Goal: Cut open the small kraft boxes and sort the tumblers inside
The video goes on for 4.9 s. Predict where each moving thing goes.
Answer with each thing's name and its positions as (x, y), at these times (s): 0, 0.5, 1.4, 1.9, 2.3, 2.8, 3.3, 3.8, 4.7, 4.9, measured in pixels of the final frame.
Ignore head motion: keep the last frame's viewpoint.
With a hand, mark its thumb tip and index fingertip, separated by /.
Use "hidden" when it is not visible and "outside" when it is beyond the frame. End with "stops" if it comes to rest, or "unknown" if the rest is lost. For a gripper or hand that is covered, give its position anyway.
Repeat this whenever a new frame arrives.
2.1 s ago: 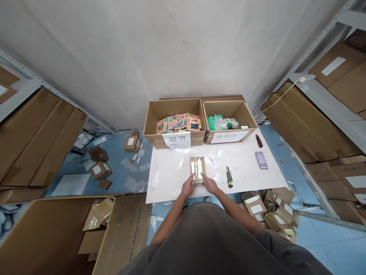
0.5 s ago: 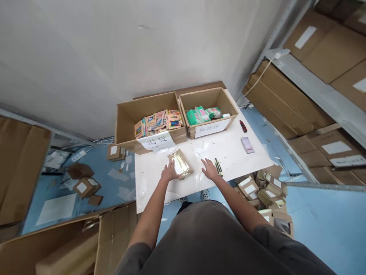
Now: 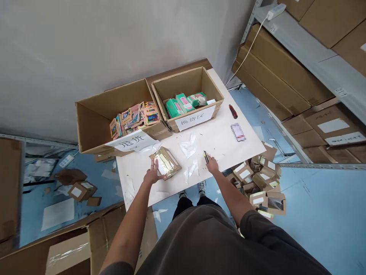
small taped kraft box: (165, 163) (167, 164) (163, 167) (166, 166) (167, 166) (166, 169) (167, 172) (167, 172) (167, 173) (168, 176)
yellow and black utility knife: (207, 159) (178, 157) (176, 168) (175, 175) (173, 175) (184, 163) (184, 159) (186, 172) (187, 177) (192, 175)
left hand: (166, 175)/(157, 159) (171, 177)/(160, 161) (170, 178)/(161, 163) (170, 178)/(160, 163) (170, 178)/(161, 164) (175, 177)/(169, 168) (178, 181)/(176, 171) (177, 181)/(176, 171) (178, 180)/(174, 170) (177, 177)/(175, 168)
right hand: (208, 164)/(208, 156) (180, 160)/(178, 152) unknown

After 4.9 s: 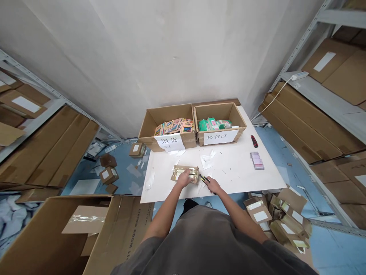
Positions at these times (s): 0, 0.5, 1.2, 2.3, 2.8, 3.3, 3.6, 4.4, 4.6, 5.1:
yellow and black utility knife: (206, 181) (204, 177) (204, 176) (204, 174) (204, 161) (204, 168) (204, 172) (203, 169) (203, 168) (201, 176)
left hand: (192, 179)/(193, 171) (191, 175)/(189, 165) (191, 172)/(190, 165) (190, 169)/(189, 164) (188, 175)/(184, 169) (189, 175)/(186, 170) (185, 175)/(186, 179) (191, 184)/(192, 176) (191, 183)/(193, 175) (191, 184)/(192, 172)
right hand: (205, 180)/(205, 180) (204, 178)/(203, 177) (204, 179)/(202, 174) (198, 177)/(202, 175) (197, 164)/(204, 163) unknown

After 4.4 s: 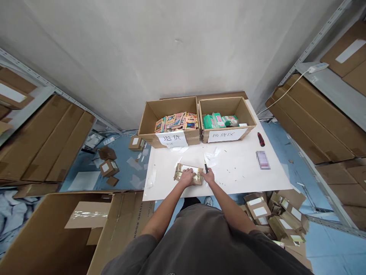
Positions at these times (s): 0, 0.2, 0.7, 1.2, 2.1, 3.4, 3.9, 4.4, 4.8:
small taped kraft box: (189, 174) (189, 175) (189, 175) (189, 175) (188, 175) (197, 172) (198, 170) (195, 167) (196, 167)
yellow and black utility knife: (206, 169) (207, 168) (206, 177) (211, 182) (223, 168) (208, 177) (213, 175) (203, 176) (203, 164)
left hand: (194, 185)/(196, 176) (195, 184)/(196, 175) (194, 184)/(196, 173) (195, 177)/(194, 167) (194, 172)/(194, 166) (192, 175)/(192, 172) (195, 176)/(194, 174) (190, 171)/(188, 168) (194, 180)/(192, 160)
right hand: (200, 172)/(205, 169) (204, 170)/(206, 169) (203, 179)/(208, 182) (209, 182)/(211, 187) (220, 173)/(221, 170) (202, 173)/(202, 171) (210, 171)/(209, 172) (199, 173)/(198, 171) (203, 168)/(203, 159)

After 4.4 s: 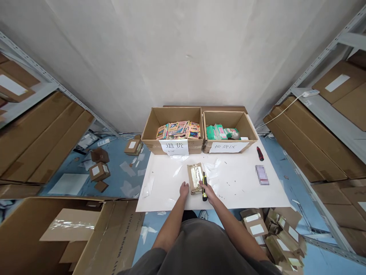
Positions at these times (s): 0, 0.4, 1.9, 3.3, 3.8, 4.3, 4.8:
small taped kraft box: (196, 177) (197, 178) (197, 176) (196, 181) (193, 184) stops
yellow and black utility knife: (205, 187) (205, 175) (201, 178) (216, 186) (209, 177) (210, 192) (210, 194)
left hand: (190, 181)/(188, 178) (194, 191)/(193, 170) (197, 190)/(192, 170) (202, 192)/(199, 180) (199, 196)/(201, 185) stops
right hand: (201, 184)/(199, 181) (205, 179)/(204, 170) (197, 191)/(199, 178) (210, 185)/(215, 179) (206, 182)/(210, 173) (212, 193)/(211, 193) (211, 196)/(211, 197)

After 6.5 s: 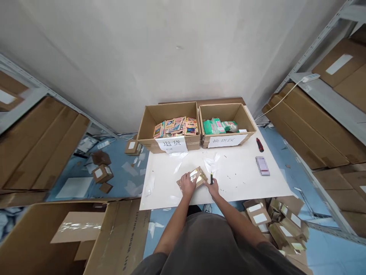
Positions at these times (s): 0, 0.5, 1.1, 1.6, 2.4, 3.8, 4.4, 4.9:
small taped kraft box: (193, 180) (197, 177) (193, 181) (193, 179) (193, 180) (193, 180) (193, 180) (173, 176)
yellow and black utility knife: (212, 180) (210, 172) (211, 170) (210, 181) (216, 191) (228, 185) (227, 181) (227, 181)
left hand: (195, 177)/(190, 172) (193, 190)/(199, 179) (199, 191)/(199, 182) (199, 191)/(199, 178) (198, 183)/(197, 171) (198, 179)/(196, 170) (193, 178)/(194, 171) (163, 181)/(165, 174)
right hand: (204, 180)/(209, 177) (204, 175)/(208, 172) (209, 174)/(210, 173) (212, 185)/(212, 185) (215, 191)/(214, 195) (232, 183)/(230, 184) (199, 179)/(205, 175) (177, 165)/(182, 162)

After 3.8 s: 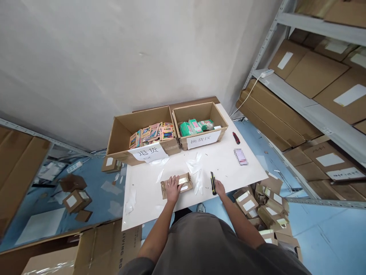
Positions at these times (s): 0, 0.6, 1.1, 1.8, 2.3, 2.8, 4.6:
small taped kraft box: (177, 186) (176, 186) (155, 187) (156, 188) (150, 189) (142, 193) (135, 199)
small pale packaged tumbler: hidden hidden hidden (157, 187) (152, 187) (148, 188) (176, 181)
left hand: (182, 184)/(179, 176) (177, 184)/(177, 176) (145, 194)/(146, 187) (151, 198)/(153, 192) (143, 201)/(144, 189) (138, 206)/(134, 195) (169, 177)/(167, 169)
right hand: (215, 180)/(215, 181) (183, 184)/(189, 179) (159, 175)/(164, 170) (170, 187)/(174, 180) (152, 191)/(157, 183) (144, 197)/(154, 184) unknown

